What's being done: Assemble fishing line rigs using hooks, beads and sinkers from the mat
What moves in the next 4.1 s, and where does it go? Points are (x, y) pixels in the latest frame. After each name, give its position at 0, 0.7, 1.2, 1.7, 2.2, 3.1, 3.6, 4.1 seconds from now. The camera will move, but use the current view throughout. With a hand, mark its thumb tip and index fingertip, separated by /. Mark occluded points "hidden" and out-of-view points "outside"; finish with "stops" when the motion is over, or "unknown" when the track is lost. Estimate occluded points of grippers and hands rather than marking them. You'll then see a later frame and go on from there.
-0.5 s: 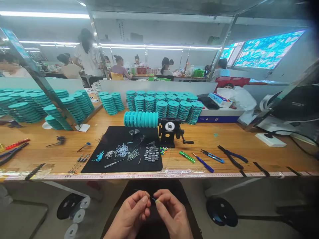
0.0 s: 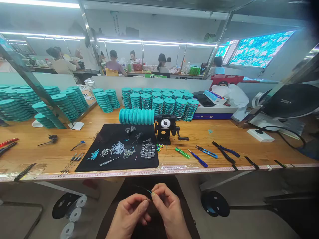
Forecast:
thin fishing line rig with teal sleeve: (149, 191) (149, 194) (154, 196) (157, 197) (158, 194) (154, 186) (156, 194) (159, 203)
left hand: (150, 201)/(150, 202) (152, 197)/(145, 204) (156, 199)/(152, 209) (158, 201)/(156, 210) (158, 197)/(157, 204) (156, 188)/(159, 187) (156, 196)/(157, 206) (163, 203)/(155, 214)
right hand: (152, 194)/(153, 202) (151, 199)/(151, 198) (155, 194)/(156, 201) (158, 193)/(159, 202) (162, 191)/(160, 194) (154, 201)/(155, 206) (159, 197)/(160, 201) (159, 205)/(158, 203)

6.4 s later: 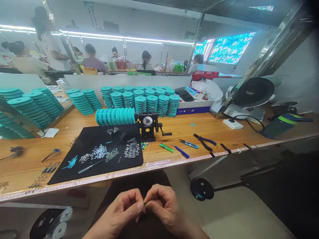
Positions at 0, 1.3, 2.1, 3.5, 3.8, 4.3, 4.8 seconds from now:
thin fishing line rig with teal sleeve: (145, 204) (142, 206) (135, 208) (129, 171) (142, 161) (139, 162) (136, 165)
right hand: (144, 204)/(145, 206) (144, 204)/(145, 207) (137, 206)/(135, 209) (169, 158)/(169, 162) (141, 172)/(139, 178) (136, 175)/(136, 184) (140, 170)/(140, 170)

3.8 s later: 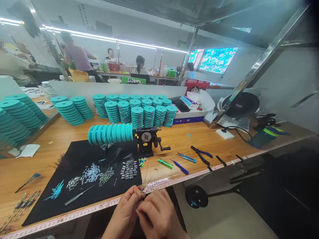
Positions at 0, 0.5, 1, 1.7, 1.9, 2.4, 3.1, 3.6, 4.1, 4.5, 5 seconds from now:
thin fishing line rig with teal sleeve: (143, 191) (139, 189) (135, 192) (143, 195) (139, 191) (142, 185) (136, 193) (136, 191) (141, 189) stops
left hand: (143, 190)/(141, 198) (139, 190)/(136, 198) (134, 188)/(131, 200) (145, 195)/(145, 204) (141, 197)/(146, 198) (137, 196)/(147, 192) (134, 191)/(136, 194) (133, 191)/(134, 195) (141, 191)/(140, 201) stops
right hand: (143, 206)/(141, 213) (137, 209)/(136, 218) (140, 197)/(140, 196) (149, 195)/(143, 199) (144, 191)/(142, 194) (140, 183)/(140, 184) (135, 200)/(137, 198) (139, 197)/(141, 198) (143, 187)/(142, 194) stops

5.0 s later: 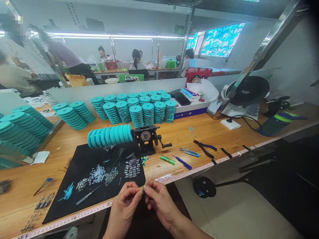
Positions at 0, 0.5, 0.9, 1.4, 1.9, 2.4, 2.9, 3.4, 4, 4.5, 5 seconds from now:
thin fishing line rig with teal sleeve: (143, 189) (142, 189) (143, 188) (144, 189) (145, 188) (143, 187) (143, 189) (142, 180) (144, 185) (141, 186) (142, 187)
left hand: (143, 192)/(144, 198) (144, 191)/(144, 203) (143, 190)/(143, 196) (142, 191)/(143, 197) (144, 190)/(145, 196) (143, 189)/(143, 195) (142, 194)/(146, 193) (139, 191)/(148, 190) (142, 187)/(143, 191) stops
right hand: (144, 187)/(146, 191) (142, 189)/(145, 191) (144, 193)/(143, 190) (144, 193)/(146, 197) (147, 185)/(147, 189) (143, 193)/(145, 192) (149, 190)/(143, 193) (141, 178)/(141, 180) (154, 183)/(154, 188) (138, 195)/(140, 193) (145, 183)/(142, 186)

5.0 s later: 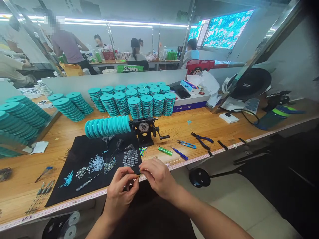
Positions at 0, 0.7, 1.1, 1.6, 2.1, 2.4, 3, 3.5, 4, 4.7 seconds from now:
right hand: (143, 171)/(140, 174) (144, 180)/(144, 180) (139, 182)/(140, 185) (144, 190)/(145, 198) (141, 165)/(139, 167) (140, 166)/(138, 169) (152, 165)/(149, 168) (145, 181)/(141, 184) (139, 162)/(140, 163) (145, 180)/(142, 185)

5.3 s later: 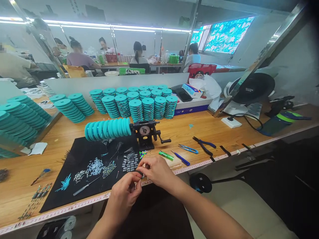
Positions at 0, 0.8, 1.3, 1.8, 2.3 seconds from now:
thin fishing line rig with teal sleeve: (142, 175) (140, 177) (140, 178) (142, 182) (143, 181)
right hand: (140, 167)/(139, 170) (140, 181)/(141, 185) (142, 177)/(144, 182) (144, 177)/(144, 180) (143, 185)/(142, 192)

